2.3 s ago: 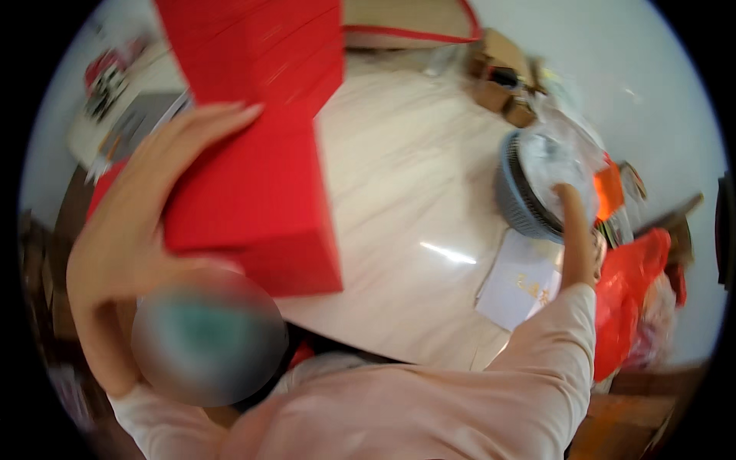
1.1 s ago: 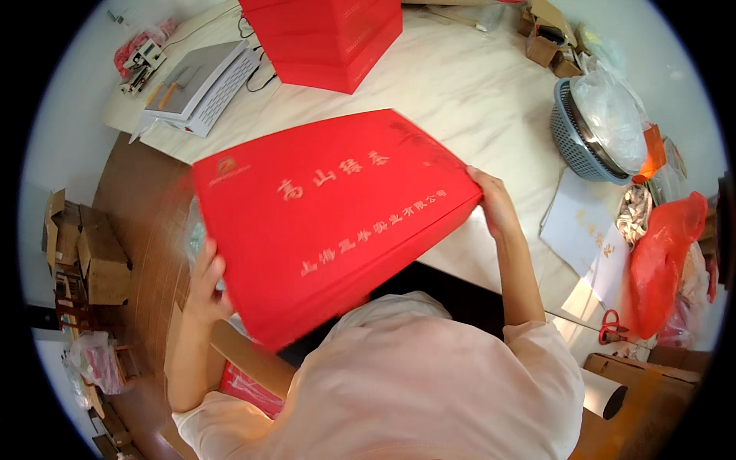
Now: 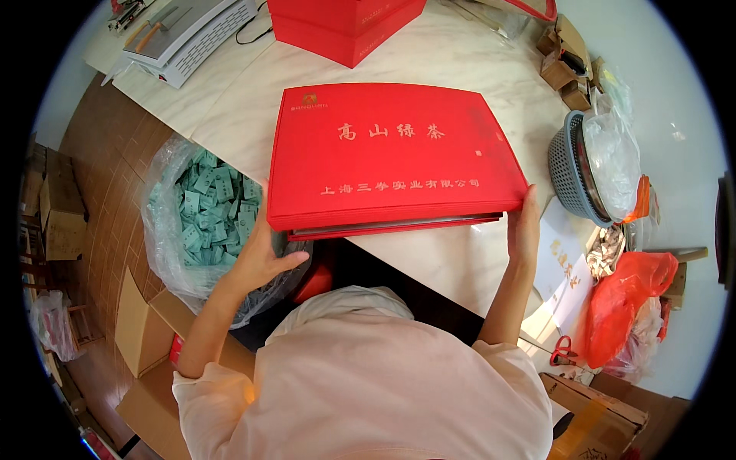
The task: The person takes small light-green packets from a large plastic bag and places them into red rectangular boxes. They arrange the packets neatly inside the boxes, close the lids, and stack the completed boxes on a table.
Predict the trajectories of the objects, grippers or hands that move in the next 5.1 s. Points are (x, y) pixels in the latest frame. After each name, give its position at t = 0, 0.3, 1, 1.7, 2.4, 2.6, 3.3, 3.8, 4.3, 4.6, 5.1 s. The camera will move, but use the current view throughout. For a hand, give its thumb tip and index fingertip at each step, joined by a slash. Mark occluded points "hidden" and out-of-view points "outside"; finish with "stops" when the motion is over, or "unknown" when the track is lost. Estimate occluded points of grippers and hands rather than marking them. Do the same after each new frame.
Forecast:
red gift box with hinged lid: (391, 159) (400, 149) (399, 111) (210, 178) stops
bunch of light-green packets: hidden hidden hidden hidden hidden hidden hidden hidden (234, 181) (218, 212) (224, 238)
left hand: (307, 251)/(271, 178) (270, 84)/(246, 43) (298, 58)/(296, 51) (232, 285)/(233, 277) (240, 277)/(237, 270) (237, 276)/(234, 269) (229, 275)/(228, 268) (227, 277)/(226, 269) (223, 273)/(221, 266) (217, 277)/(220, 267) (219, 271)/(226, 256)
right hand: (538, 185)/(513, 170) (565, 149)/(547, 116) (385, 202)/(390, 179) (355, 203)/(344, 193) (265, 201)/(244, 193) (272, 197)/(246, 188) (285, 202)/(269, 200) (289, 205)/(273, 199) (243, 195)/(242, 177) (215, 226)/(221, 206) (224, 251)/(225, 229)

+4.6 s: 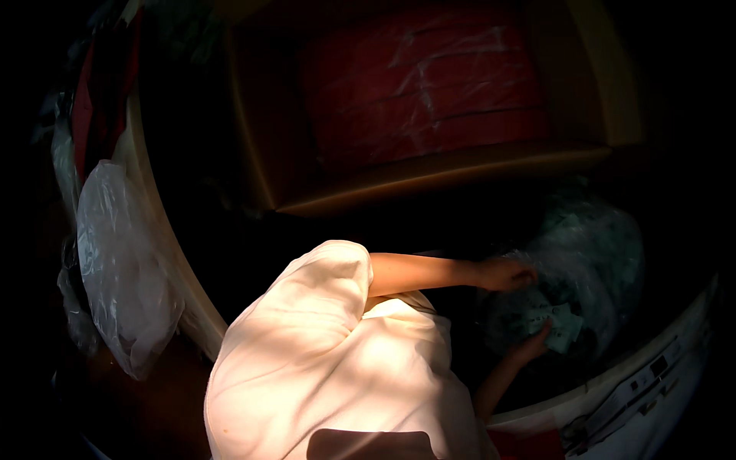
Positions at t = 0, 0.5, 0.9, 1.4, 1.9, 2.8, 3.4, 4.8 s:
bunch of light-green packets: (554, 324) (530, 346) (512, 348) (515, 336) (497, 341) (484, 303) (488, 302) (492, 385)
left hand: (529, 285)/(531, 282) (528, 313)/(528, 311) (539, 317)/(537, 303) (509, 341)/(515, 326) (494, 338)/(499, 328) (480, 289)/(478, 285) (483, 306)/(485, 297) (467, 405)/(499, 383)
right hand: (551, 321)/(555, 318) (525, 352)/(536, 345) (509, 370)/(518, 354) (509, 351)/(516, 350) (492, 349)/(519, 364) (479, 344)/(486, 340) (477, 331)/(493, 319) (479, 398)/(488, 379)

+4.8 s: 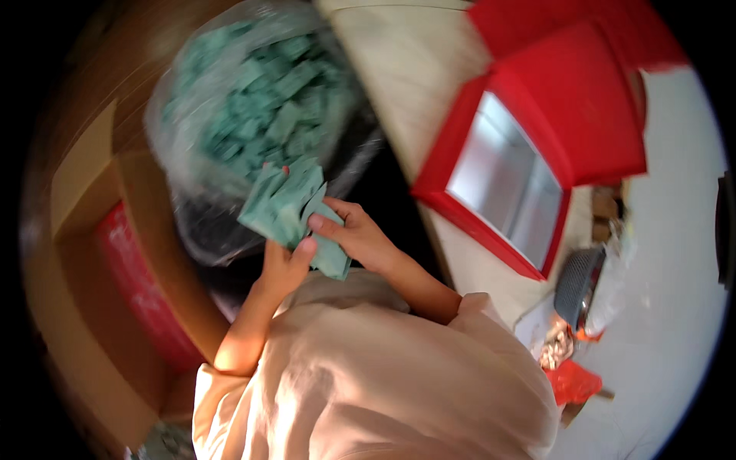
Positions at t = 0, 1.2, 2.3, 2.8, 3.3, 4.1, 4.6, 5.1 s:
bunch of light-green packets: (293, 209) (490, 138) stops
bunch of light-green packets: hidden hidden hidden hidden hidden (283, 178) (289, 155) (288, 162)
left hand: (315, 246)/(303, 191) (293, 206)/(289, 188) (272, 221)/(266, 206) (277, 210)/(272, 199) (268, 211)/(265, 203) (264, 192)/(270, 182) (232, 179)/(253, 177) (240, 174)/(245, 167)
right hand: (312, 223)/(304, 206) (417, 195)/(425, 179) (217, 112)/(242, 103) (222, 108)/(230, 107) (249, 113)/(253, 113) (306, 148)/(288, 146) (317, 136)/(296, 134) (315, 137)/(296, 137)

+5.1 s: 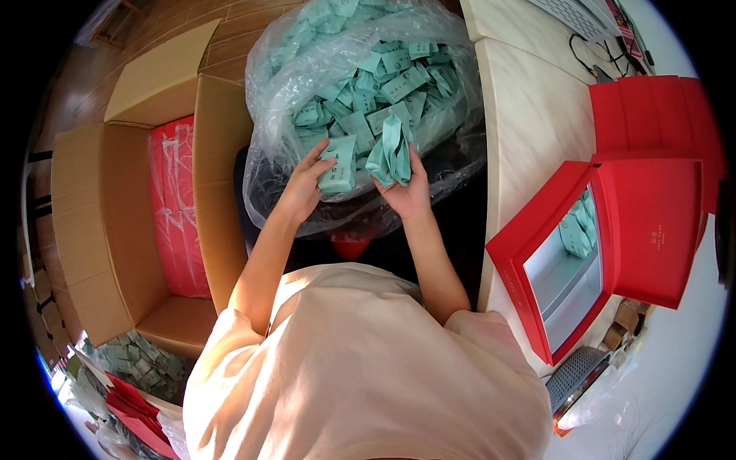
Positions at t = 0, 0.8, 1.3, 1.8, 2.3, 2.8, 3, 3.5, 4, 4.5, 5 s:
bunch of light-green packets: (377, 159) (345, 189) (329, 178) (335, 191) (319, 184) (345, 207) (342, 207) (342, 216) (590, 257) (560, 234) (566, 254)
left hand: (326, 151)/(332, 143) (303, 146)/(327, 137) (262, 145)/(266, 123) (325, 187)/(331, 174) (317, 185)/(320, 167) (342, 210)/(343, 187) (319, 187)/(325, 170) (295, 170)/(334, 153) (376, 179)/(386, 172) (368, 192)/(375, 187) (371, 187)/(377, 181)
right hand: (413, 146)/(394, 138) (374, 163)/(357, 161) (366, 165)/(344, 162) (346, 178)/(356, 166) (380, 156)/(384, 150) (360, 178)/(347, 174) (363, 182)/(349, 176) (347, 207)/(337, 202) (568, 270)/(598, 254) (529, 249)/(590, 214) (531, 307)/(543, 304)

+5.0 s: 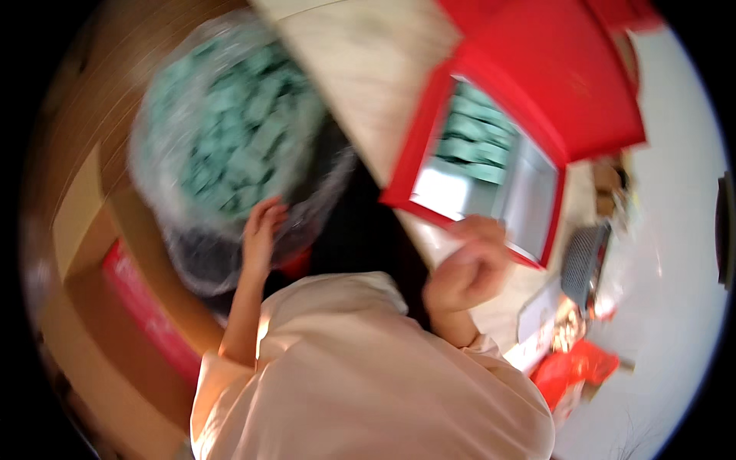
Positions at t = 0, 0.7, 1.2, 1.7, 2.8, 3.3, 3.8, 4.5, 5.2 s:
bunch of light-green packets: hidden (244, 177) (225, 223) (224, 231) (216, 231) (184, 246) (181, 255) (187, 238) (215, 243)
left hand: (270, 208)/(276, 199) (231, 229)/(243, 220) (219, 223)/(227, 211) (217, 225)/(220, 209) (206, 221)/(215, 208) (163, 251)/(190, 231) (163, 263)/(189, 240) (180, 216)/(188, 220) (214, 228)/(220, 229)
right hand: (442, 235)/(448, 225) (255, 176)/(253, 164) (270, 189)/(262, 180) (266, 166)/(270, 154) (227, 229)/(226, 202) (229, 256)/(220, 233) (222, 260)/(221, 246) (224, 247)/(219, 232) (259, 180)/(256, 170)

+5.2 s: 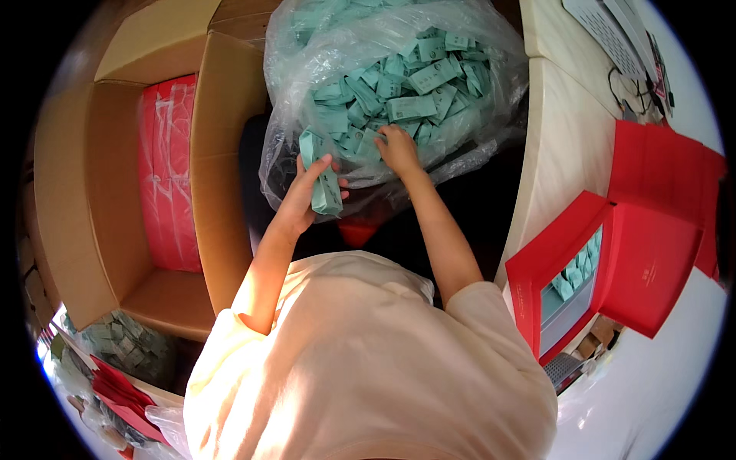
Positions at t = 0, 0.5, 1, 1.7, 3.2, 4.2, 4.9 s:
bunch of light-green packets: (321, 172) (324, 162) (309, 168) (350, 186) (553, 303) stops
left hand: (328, 157)/(324, 156) (328, 151)/(325, 145) (315, 155)/(308, 150) (350, 178)/(340, 147) (429, 245)/(441, 232) (332, 117)/(327, 114) (308, 120)/(319, 122)
right hand: (380, 136)/(384, 125) (368, 153)/(357, 161) (375, 146)/(377, 143) (381, 173)/(375, 161) (541, 280)/(543, 289) (342, 143)/(349, 133) (387, 130)/(390, 128)

